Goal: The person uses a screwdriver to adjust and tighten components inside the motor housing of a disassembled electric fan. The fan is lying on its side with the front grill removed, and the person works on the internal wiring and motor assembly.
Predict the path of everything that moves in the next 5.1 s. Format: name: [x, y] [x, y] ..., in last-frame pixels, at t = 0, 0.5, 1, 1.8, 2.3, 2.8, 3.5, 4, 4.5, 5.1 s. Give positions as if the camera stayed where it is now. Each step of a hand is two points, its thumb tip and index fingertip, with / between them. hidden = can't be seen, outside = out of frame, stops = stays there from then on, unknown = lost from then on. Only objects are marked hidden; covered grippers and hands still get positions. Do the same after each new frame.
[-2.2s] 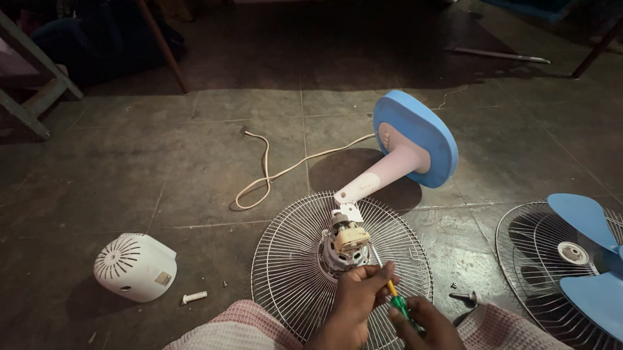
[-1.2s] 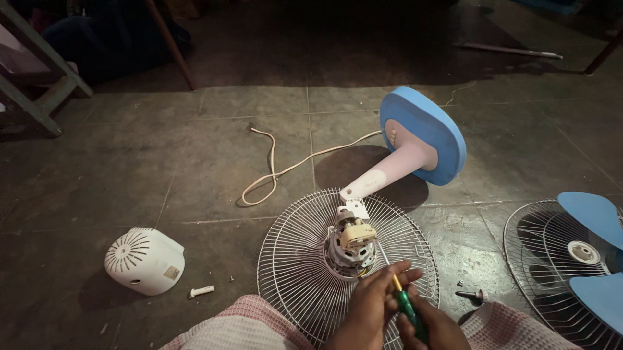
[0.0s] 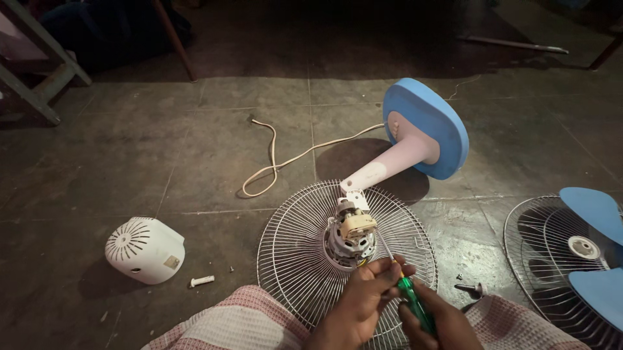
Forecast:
green and yellow screwdriver: [401, 277] [402, 278] [398, 277] [396, 275] [398, 272] [400, 269] [511, 186] [458, 194] [454, 198] [360, 255]
left hand: [398, 265]/[405, 263] [396, 261]/[397, 267] [394, 261]/[401, 269] [398, 262]/[398, 267] [387, 257]/[400, 259] [389, 255]/[401, 260] [340, 235]/[347, 246] [220, 260]/[220, 258] [228, 256]/[228, 256] [344, 256]/[349, 255]
right hand: [416, 278]/[398, 304] [403, 292]/[406, 296] [398, 289]/[405, 287] [389, 296]/[408, 277] [416, 279]/[392, 296] [408, 284]/[399, 290] [488, 201]/[472, 202] [442, 208]/[452, 212] [438, 210]/[443, 212] [354, 269]/[357, 258]

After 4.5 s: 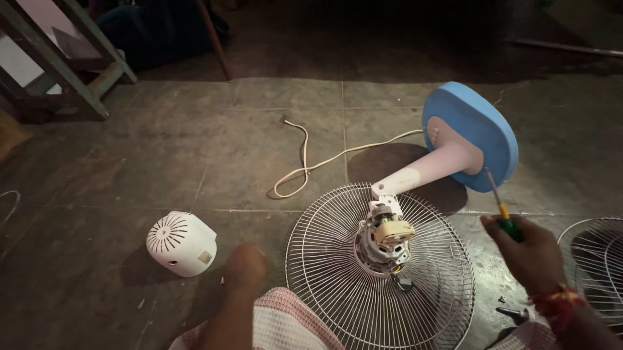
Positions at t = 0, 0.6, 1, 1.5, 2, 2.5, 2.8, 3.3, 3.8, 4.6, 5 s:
green and yellow screwdriver: [503, 211] [397, 266] [413, 253] [415, 252] [404, 252] stops
left hand: [257, 254]/[257, 254] [379, 266]/[384, 264] [382, 252]/[377, 237] [386, 243]/[382, 220] [383, 249]/[375, 230] [382, 254]/[374, 230] [382, 254]/[377, 231] stops
right hand: [484, 224]/[489, 226] [389, 280]/[393, 269] [403, 262]/[404, 255] [402, 259]/[403, 252] stops

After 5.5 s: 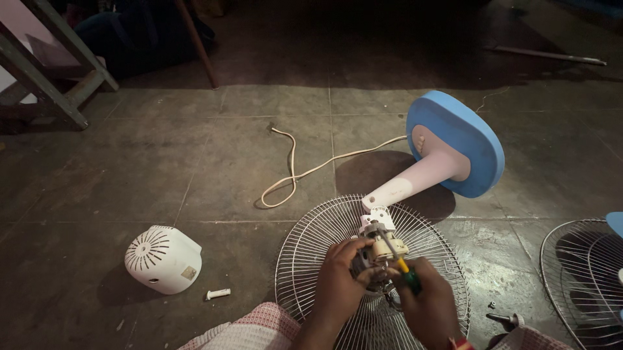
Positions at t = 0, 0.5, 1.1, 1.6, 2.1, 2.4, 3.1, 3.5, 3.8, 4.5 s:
green and yellow screwdriver: [403, 265] [418, 267] [428, 263] [397, 273] [403, 265] [406, 263] [398, 265] [405, 262] [400, 257] [399, 247]
left hand: [373, 275]/[367, 242] [371, 268]/[368, 244] [378, 265]/[371, 244] [373, 262]/[372, 245] [378, 266]/[373, 247] [380, 265]/[373, 246] [379, 264]/[370, 245] [380, 264]/[371, 246] [379, 265]/[371, 248] [386, 265]/[385, 279]
right hand: [391, 278]/[394, 272] [403, 268]/[404, 266] [408, 278]/[407, 275] [391, 281]/[393, 263] [388, 273]/[391, 262] [389, 272]/[391, 262] [387, 274]/[390, 262] [393, 274]/[393, 261] [391, 269]/[400, 249] [391, 268]/[397, 240]

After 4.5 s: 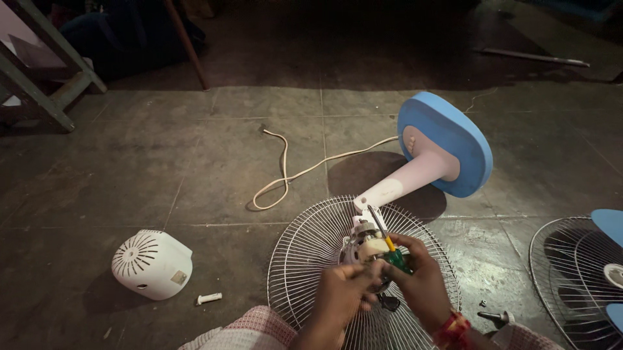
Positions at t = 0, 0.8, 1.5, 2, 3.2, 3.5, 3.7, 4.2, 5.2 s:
green and yellow screwdriver: [390, 244] [412, 247] [410, 251] [405, 304] [397, 306] [391, 308] [389, 309] stops
left hand: [377, 262]/[377, 277] [371, 259]/[379, 262] [374, 262]/[383, 265] [373, 263]/[382, 263] [372, 260]/[385, 262] [370, 260]/[382, 261] [377, 267]/[387, 271] [388, 266]/[380, 276] [386, 273]/[382, 281]
right hand: [383, 265]/[389, 237] [416, 268]/[411, 247] [405, 261]/[395, 253] [408, 315]/[404, 291] [402, 316]/[391, 298] [398, 308]/[378, 304] [397, 310]/[380, 303] [376, 318]/[381, 320] [368, 321]/[376, 325]

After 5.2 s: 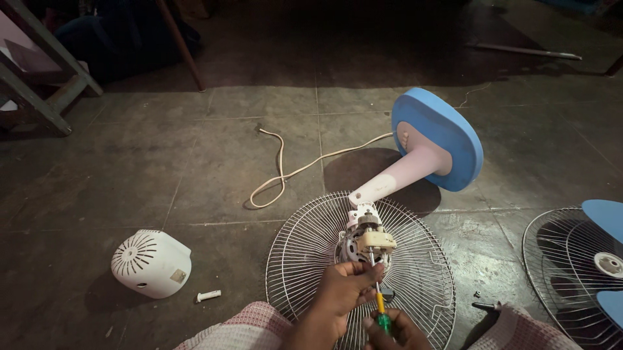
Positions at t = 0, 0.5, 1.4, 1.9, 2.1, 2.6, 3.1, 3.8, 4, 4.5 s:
left hand: [380, 269]/[377, 276] [375, 273]/[385, 276] [380, 275]/[392, 276] [384, 276]/[380, 281] [383, 274]/[386, 279] [381, 274]/[385, 278] [381, 271]/[388, 275] [383, 272]/[379, 281] stops
right hand: [364, 317]/[372, 321] [391, 301]/[367, 308] [394, 316]/[379, 311] [378, 311]/[385, 320] [395, 304]/[385, 318] [391, 298]/[386, 317] [391, 304]/[386, 311] [372, 307]/[386, 309] [385, 305]/[382, 320] [384, 299]/[379, 318]

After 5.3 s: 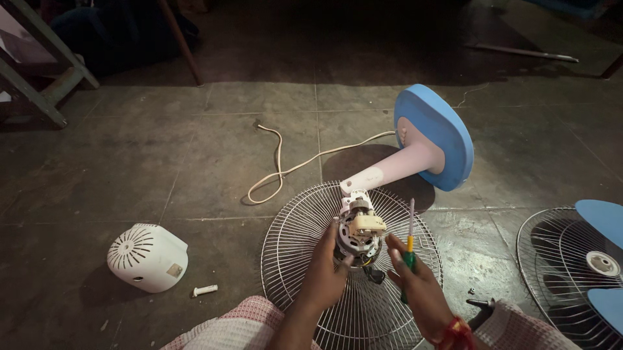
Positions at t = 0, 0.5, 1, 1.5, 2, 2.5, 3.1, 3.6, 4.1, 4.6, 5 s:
green and yellow screwdriver: [410, 245] [403, 241] [407, 240] [413, 245] [392, 299] [390, 295] [396, 292] [392, 288] [392, 288] [385, 296] [381, 287]
table fan body with blue base and rear grill: [356, 202] [356, 200] [355, 205] [343, 214] [344, 208] [346, 207] [346, 210] [349, 211] [347, 205] stops
left hand: [353, 259]/[331, 219] [354, 273]/[335, 224] [372, 288]/[327, 243] [391, 285]/[328, 251] [361, 250]/[359, 226] [361, 249]/[353, 231] [360, 250]/[351, 232] [362, 250]/[351, 231] [360, 247]/[352, 227] [376, 255]/[378, 268] [379, 257]/[377, 269]
right hand: [395, 252]/[387, 240] [392, 252]/[383, 238] [395, 251]/[382, 243] [396, 256]/[392, 251] [398, 308]/[390, 306] [395, 305]/[391, 303] [398, 300]/[392, 294] [388, 279]/[389, 292] [387, 268]/[389, 285] [386, 288]/[380, 301] [386, 319]/[385, 307]

